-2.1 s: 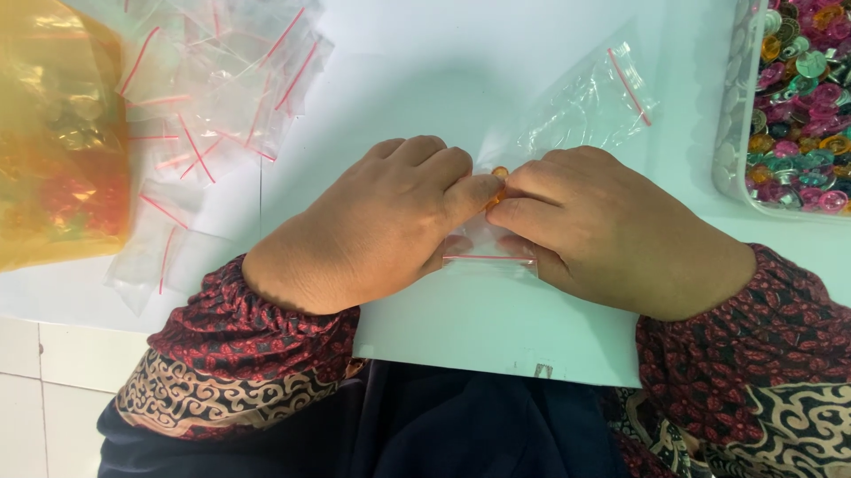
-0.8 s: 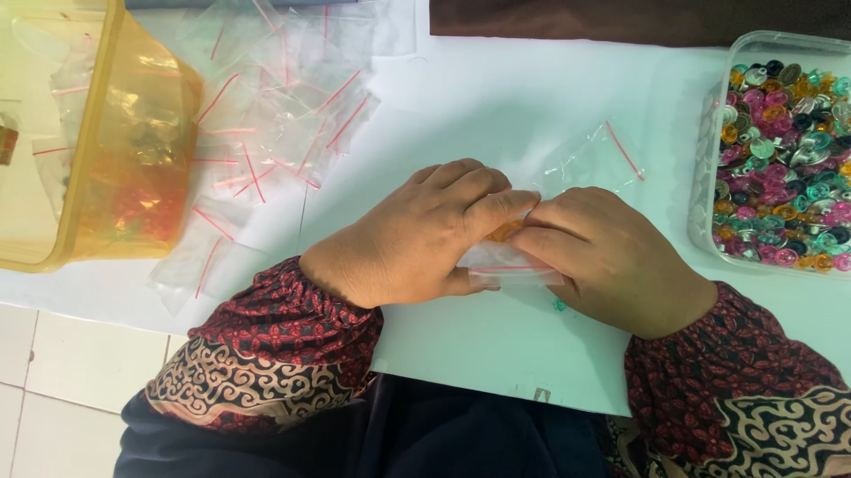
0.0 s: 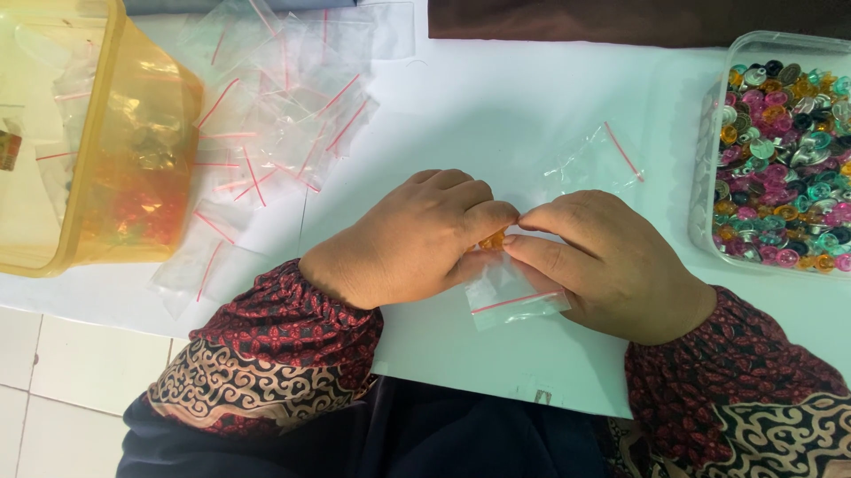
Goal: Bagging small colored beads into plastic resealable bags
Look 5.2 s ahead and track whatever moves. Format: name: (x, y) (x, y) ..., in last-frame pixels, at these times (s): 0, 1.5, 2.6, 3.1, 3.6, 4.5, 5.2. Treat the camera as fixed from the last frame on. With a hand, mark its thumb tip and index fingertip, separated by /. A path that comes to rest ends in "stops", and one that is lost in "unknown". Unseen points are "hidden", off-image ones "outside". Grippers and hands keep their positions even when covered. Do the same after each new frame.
small clear zip bag with red seal: (516, 289) (497, 271) (498, 275) (499, 275) (500, 275) (497, 277) (509, 272)
left hand: (500, 255)/(506, 223) (471, 251)/(506, 232) (480, 261)/(498, 239) (473, 261)/(497, 238) (476, 267)/(494, 241) (474, 274)/(497, 240) (483, 260)/(490, 246)
right hand: (517, 256)/(510, 240) (530, 269)/(513, 261) (524, 249)/(521, 261) (535, 249)/(535, 265) (517, 255)/(527, 265) (511, 260)/(529, 268) (540, 250)/(515, 261)

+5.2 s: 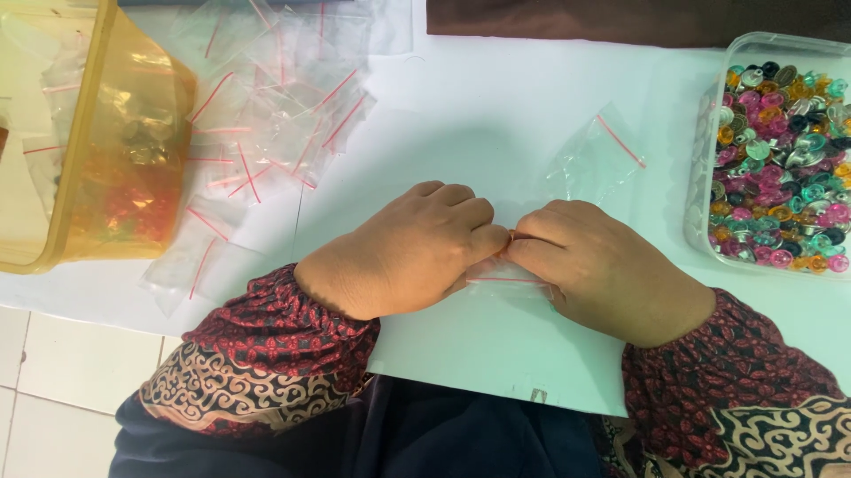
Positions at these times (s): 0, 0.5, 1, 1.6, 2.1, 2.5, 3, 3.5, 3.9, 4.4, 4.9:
small clear zip bag with red seal: (504, 272) (507, 248) (500, 254) (521, 259) (488, 265) (480, 264) (482, 261) (482, 263) (483, 261) (482, 254) (481, 248)
left hand: (479, 260)/(485, 246) (486, 247)/(511, 216) (488, 236)/(492, 239) (509, 270)/(531, 218) (511, 317)/(541, 248) (515, 274)/(523, 239) (500, 253)/(504, 232) (500, 255)/(506, 232) (485, 247)/(504, 224) (489, 248)/(497, 220) (480, 240)/(488, 218)
right hand: (535, 250)/(510, 261) (560, 232)/(532, 224) (544, 252)/(536, 227) (553, 240)/(533, 232) (516, 278)/(496, 271) (531, 253)/(515, 237) (516, 281)/(508, 260) (514, 277)/(503, 262) (512, 272)/(507, 259) (513, 269)/(502, 249) (520, 264)/(511, 255)

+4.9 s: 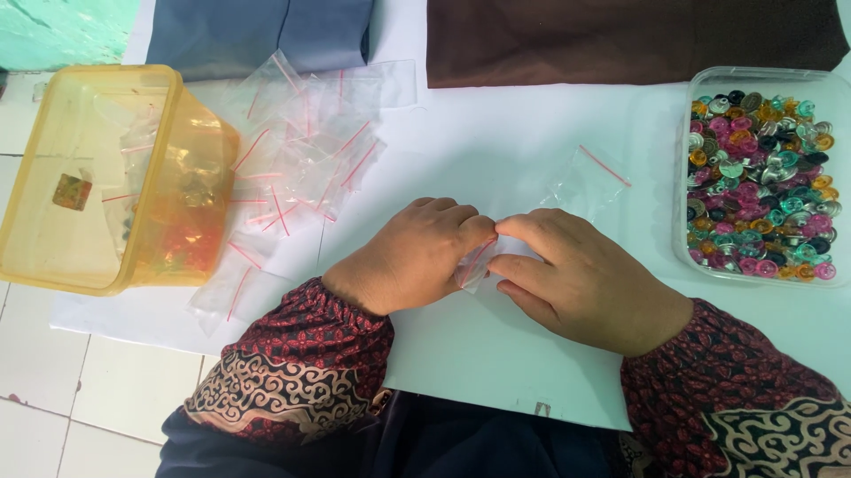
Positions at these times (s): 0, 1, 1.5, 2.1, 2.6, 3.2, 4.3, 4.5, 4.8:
left hand: (478, 259)/(483, 239) (471, 269)/(479, 243) (474, 266)/(474, 244) (463, 258)/(471, 239) (462, 267)/(475, 238) (466, 268)/(478, 239) (461, 274)/(478, 243) stops
right hand: (507, 276)/(499, 268) (509, 288)/(501, 282) (509, 287)/(509, 286) (512, 288)/(519, 288) stops

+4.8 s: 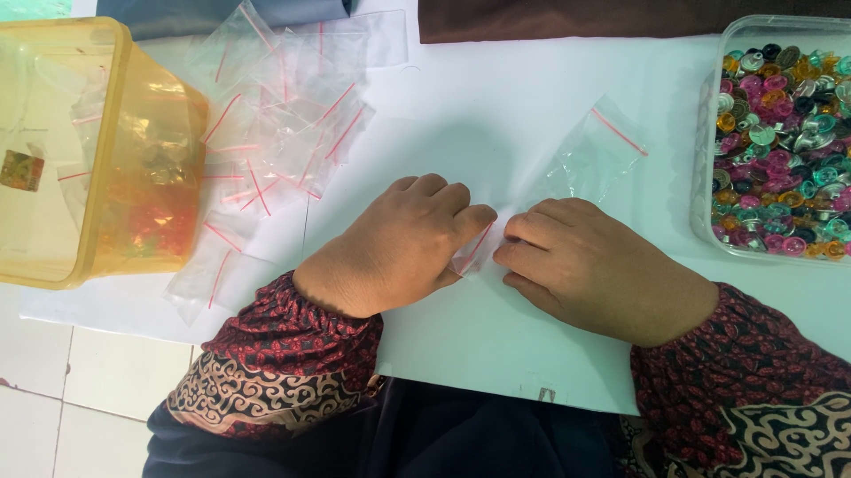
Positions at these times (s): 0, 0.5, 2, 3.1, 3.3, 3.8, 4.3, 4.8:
right hand: (516, 267)/(519, 269) (515, 271)/(520, 269) (516, 267)/(521, 270) (518, 260)/(529, 270) (516, 265)/(522, 270) (524, 254)/(532, 274) stops

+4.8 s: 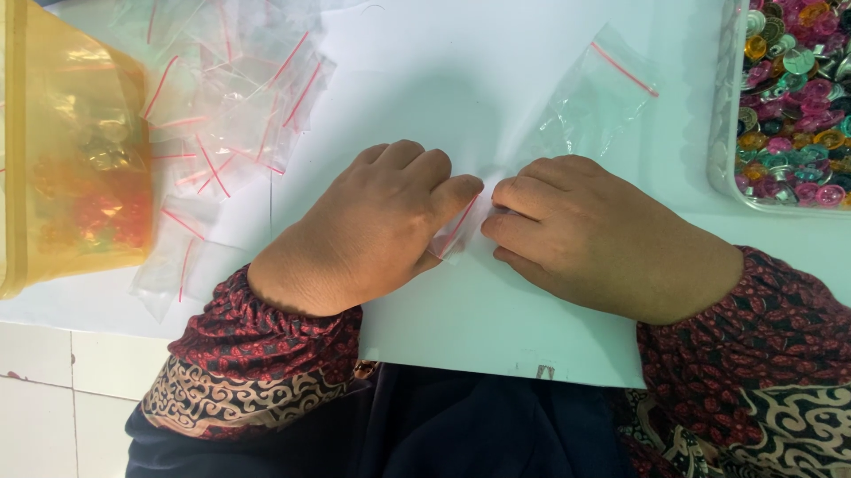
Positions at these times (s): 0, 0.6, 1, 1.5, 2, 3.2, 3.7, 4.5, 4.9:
small clear zip bag with red seal: (456, 226) (457, 230) (464, 239) (466, 233) (464, 229) (466, 209) (462, 219) (461, 238) (461, 225)
left hand: (444, 228)/(463, 192) (446, 220)/(461, 191) (451, 213)/(455, 203) (458, 230)/(465, 204) (461, 215)/(468, 203) (486, 240)/(467, 179) (489, 237)/(467, 185) (485, 277)/(486, 211) (486, 255)/(486, 196)
right hand: (514, 219)/(521, 244) (522, 214)/(521, 241) (506, 218)/(511, 232) (499, 223)/(520, 235) (513, 205)/(502, 209) (520, 193)/(503, 182) (506, 223)/(489, 211) (492, 229)/(486, 236) (495, 222)/(483, 205)

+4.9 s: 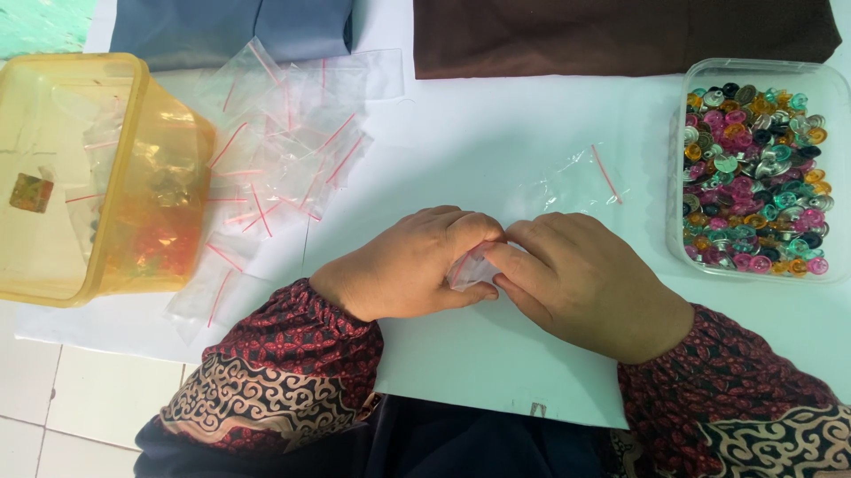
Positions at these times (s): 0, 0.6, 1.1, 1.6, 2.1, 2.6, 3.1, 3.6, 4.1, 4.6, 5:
small clear zip bag with red seal: (473, 268) (476, 284) (478, 282) (479, 286) (474, 276) (478, 285) stops
empty clear zip bag with red seal: (576, 183) (565, 186) (557, 185) (545, 174) (534, 179) (536, 184) stops
left hand: (492, 295)/(494, 247) (494, 308)/(502, 263) (493, 302)/(502, 260) (491, 303)/(500, 263) (486, 292)/(497, 253) (482, 293)/(496, 260) (483, 292)/(498, 254) (479, 289)/(496, 256) (474, 292)/(493, 260) (475, 299)/(494, 261) (471, 292)/(492, 260)
right hand: (502, 266)/(494, 252) (581, 211)/(606, 207) (575, 209)/(594, 207) (577, 204)/(592, 167) (568, 199)/(581, 184) (567, 205)/(583, 198) (570, 205)/(579, 196) stops

